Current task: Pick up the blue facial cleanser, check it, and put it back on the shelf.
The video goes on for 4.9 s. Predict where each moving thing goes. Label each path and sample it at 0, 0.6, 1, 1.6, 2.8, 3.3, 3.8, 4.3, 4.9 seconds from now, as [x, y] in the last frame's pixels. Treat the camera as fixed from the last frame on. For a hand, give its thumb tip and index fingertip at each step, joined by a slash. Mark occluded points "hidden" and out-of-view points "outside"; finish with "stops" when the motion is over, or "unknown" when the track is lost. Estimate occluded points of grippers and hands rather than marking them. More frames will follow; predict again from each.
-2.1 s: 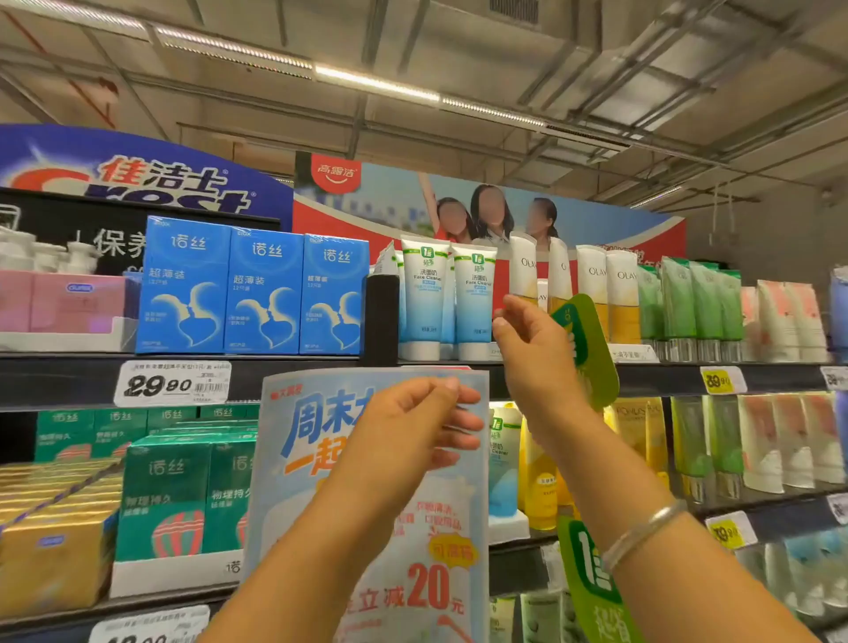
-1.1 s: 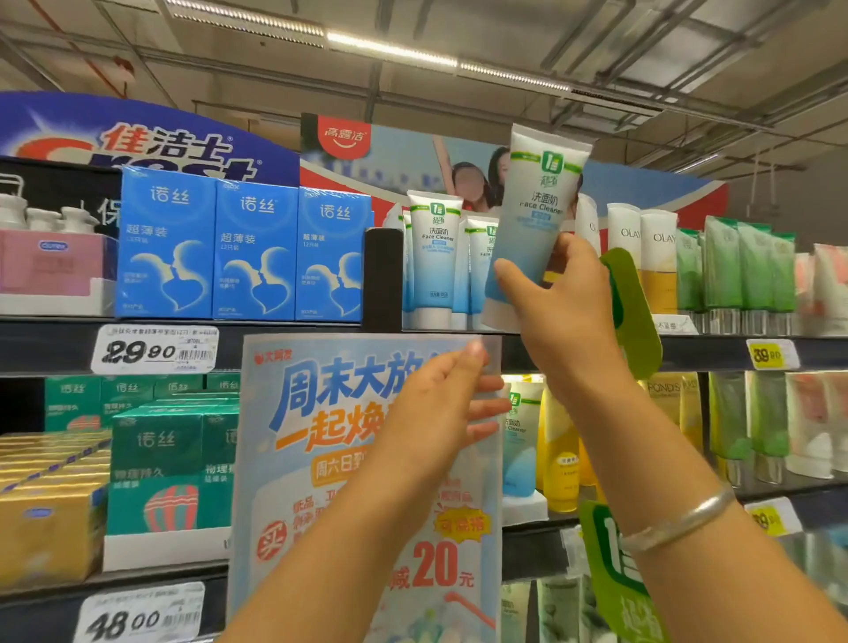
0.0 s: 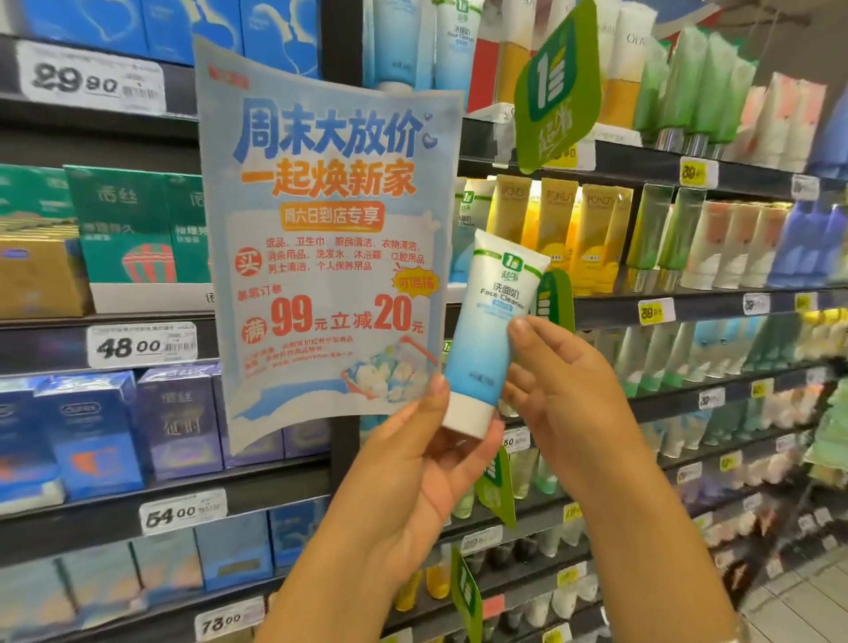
blue and white facial cleanser tube: [490, 334] [510, 386] [518, 378] [529, 386] [512, 408] [495, 395] [510, 402] [524, 404] [564, 419]
left hand: [452, 379]/[488, 381] [477, 445]/[510, 434] [496, 440]/[522, 426] [497, 443]/[527, 432] [480, 465]/[494, 458] [477, 462]/[506, 453] [487, 471]/[461, 430] [514, 482]/[482, 439] [573, 480]/[591, 467]
right hand: [508, 320]/[484, 316] [526, 382]/[497, 357] [539, 380]/[525, 357] [539, 379]/[505, 354] [517, 393]/[486, 377] [509, 390]/[477, 364] [512, 399]/[480, 380] [543, 402]/[502, 378] [566, 400]/[533, 390]

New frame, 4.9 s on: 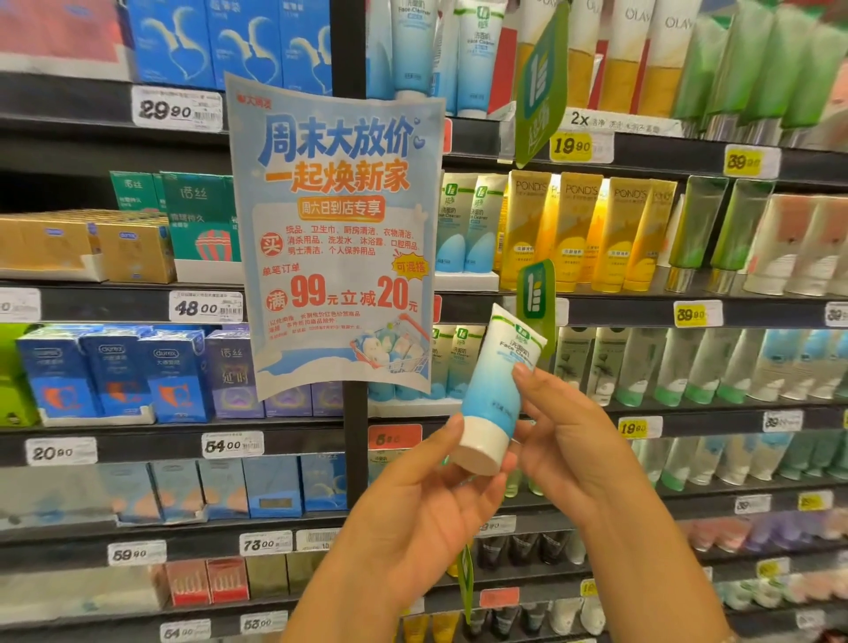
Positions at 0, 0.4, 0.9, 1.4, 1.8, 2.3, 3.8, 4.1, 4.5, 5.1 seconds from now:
blue and white facial cleanser tube: [498, 387] [516, 381] [508, 276] [490, 75] outside [468, 40] [474, 34] stops
blue and white facial cleanser tube: [415, 37] [415, 37] [415, 37] [415, 37] [415, 37] [416, 38] outside [447, 85] [495, 257] [518, 400]
left hand: [476, 431]/[506, 428] [510, 440]/[518, 432] [501, 353]/[481, 328] [460, 158]/[466, 144] [437, 48]/[438, 37] [433, 69]/[407, 31] outside [479, 116]/[472, 80] [536, 301]/[518, 254] [519, 457]/[544, 457]
right hand: [507, 372]/[488, 364] [527, 370]/[502, 355] [514, 321]/[482, 305] [479, 112]/[460, 112] [448, 29]/[443, 17] [449, 63]/[461, 55] outside [492, 29]/[468, 33] [522, 235]/[503, 216] [551, 385]/[518, 361]

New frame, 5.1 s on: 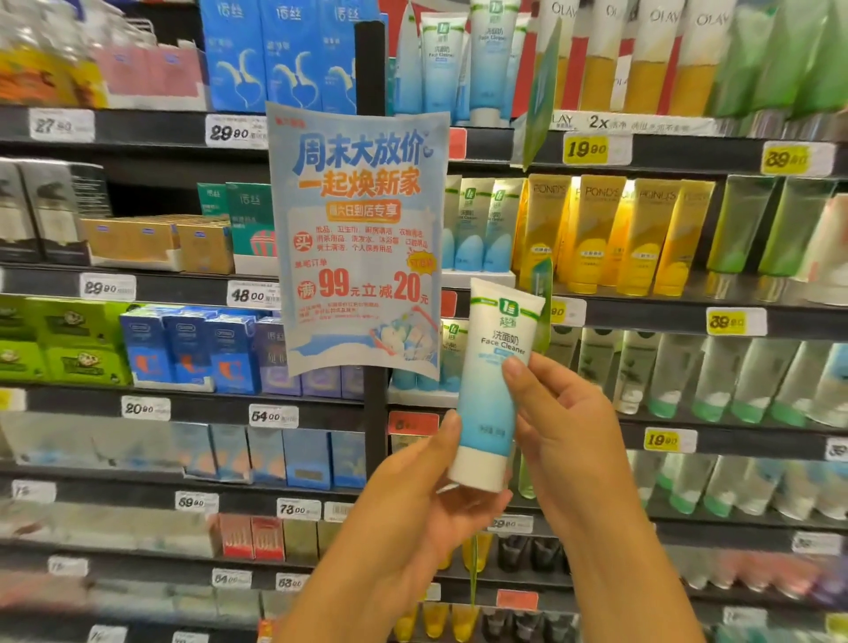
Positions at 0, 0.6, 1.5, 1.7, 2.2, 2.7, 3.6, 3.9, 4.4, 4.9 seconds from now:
blue and white facial cleanser tube: [492, 382] [408, 372] [393, 389] [388, 384] [377, 399] [379, 391] [373, 406] [369, 404] [359, 400] [401, 401]
left hand: [467, 421]/[503, 431] [375, 431]/[405, 430] [343, 444]/[375, 433] [333, 441]/[377, 438] [339, 466]/[363, 435] [321, 434]/[374, 433] [359, 471]/[337, 416] [358, 466]/[339, 416] [327, 448]/[357, 436] [384, 463]/[408, 440]
right hand: [507, 364]/[490, 345] [407, 367]/[417, 346] [401, 379]/[396, 359] [400, 378]/[400, 354] [360, 389]/[375, 373] [386, 385]/[380, 354] [383, 392]/[373, 377] [374, 388]/[367, 374] [378, 382]/[367, 376] [417, 375]/[403, 379]

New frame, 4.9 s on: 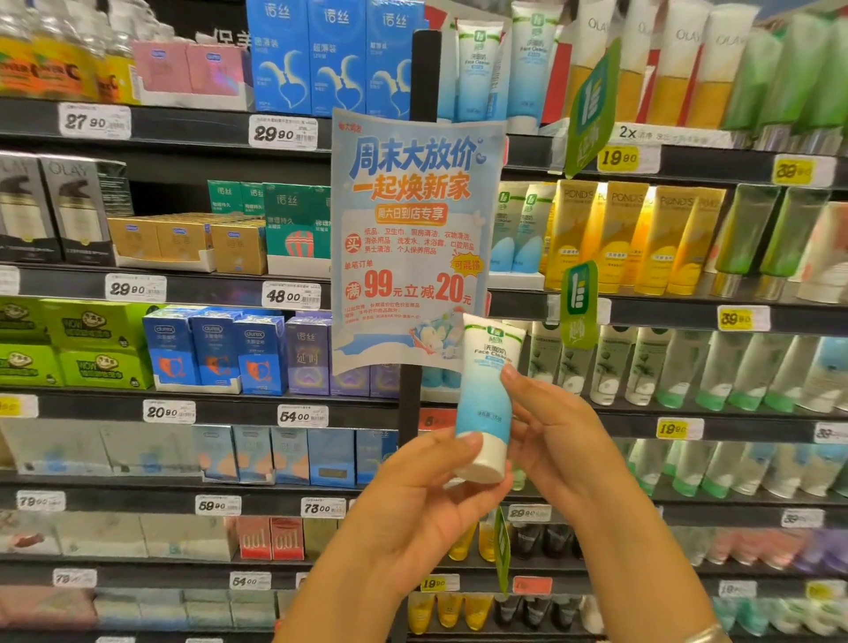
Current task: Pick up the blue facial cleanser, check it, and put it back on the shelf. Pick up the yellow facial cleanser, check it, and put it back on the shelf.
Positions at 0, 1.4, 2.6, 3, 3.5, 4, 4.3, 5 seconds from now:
blue and white facial cleanser tube: [486, 398] [633, 107] [478, 70] [478, 73] [481, 71] [477, 79] stops
yellow and white Olay cleanser tube: [586, 60] [586, 60] [586, 65] [582, 67] [602, 27] [678, 64] [711, 142] [758, 357]
left hand: [491, 455]/[494, 433] [665, 179]/[621, 141] [499, 107]/[478, 101] [492, 106]/[470, 85] [494, 104]/[475, 83] [534, 60]/[539, 51] [599, 167]/[613, 156] [729, 416]/[704, 410]
right hand: [500, 373]/[477, 377] [669, 94]/[671, 68] [562, 98]/[580, 96] [553, 105]/[580, 93] [572, 66]/[594, 42] [626, 104]/[655, 80] [661, 178]/[669, 160] [724, 392]/[690, 370]

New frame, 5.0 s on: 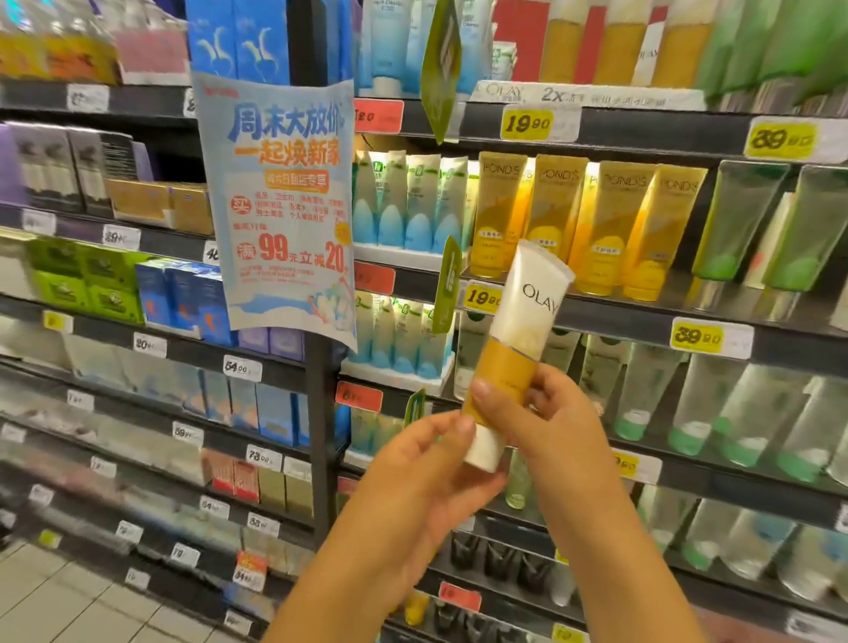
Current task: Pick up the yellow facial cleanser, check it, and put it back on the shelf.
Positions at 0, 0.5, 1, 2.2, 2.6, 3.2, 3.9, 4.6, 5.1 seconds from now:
yellow and white Olay cleanser tube: [513, 353] [467, 362] [481, 371] [496, 352] [492, 363] [478, 371] [489, 391] [483, 391] [460, 384]
left hand: [473, 420]/[494, 416] [431, 424]/[466, 430] [436, 429]/[478, 439] [464, 419]/[488, 413] [461, 429]/[489, 420] [444, 423]/[479, 431] [462, 465]/[450, 420] [458, 455]/[449, 420] [436, 434]/[454, 441]
right hand: [472, 390]/[484, 365] [472, 384]/[467, 366] [489, 389]/[490, 370] [494, 370]/[488, 355] [497, 377]/[505, 364] [502, 376]/[475, 366] [515, 385]/[481, 378] [523, 389]/[487, 379] [495, 390]/[474, 381]

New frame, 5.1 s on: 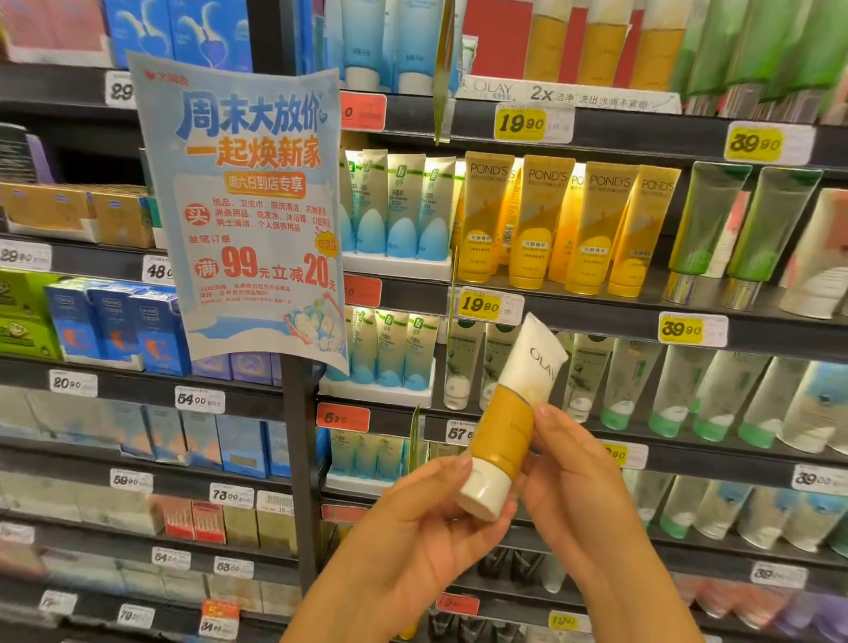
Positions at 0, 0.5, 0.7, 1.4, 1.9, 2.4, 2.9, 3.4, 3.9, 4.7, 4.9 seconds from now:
yellow and white Olay cleanser tube: [513, 414] [486, 433] [484, 416] [499, 379] [626, 286] [647, 131] outside outside outside [490, 17] [490, 17]
yellow and white Olay cleanser tube: [547, 30] [547, 30] [547, 30] [547, 30] [547, 30] [547, 30] [547, 30] [544, 22] [538, 24] [539, 19] outside
left hand: [494, 472]/[506, 474] [456, 480]/[488, 482] [442, 492]/[468, 483] [462, 449]/[490, 439] [625, 362]/[597, 335] [664, 215]/[631, 178] [597, 63]/[582, 46] [529, 30]/[515, 19] [504, 45]/[488, 57] [502, 53]/[471, 47] [503, 54]/[473, 47]
right hand: [532, 410]/[500, 399] [508, 416]/[480, 414] [500, 413]/[484, 397] [506, 392]/[506, 364] [640, 294]/[614, 278] [659, 143]/[638, 122] [601, 9]/outside [532, 48]/[544, 49] [520, 57]/[548, 46] [523, 60]/[551, 34] [529, 20]/outside

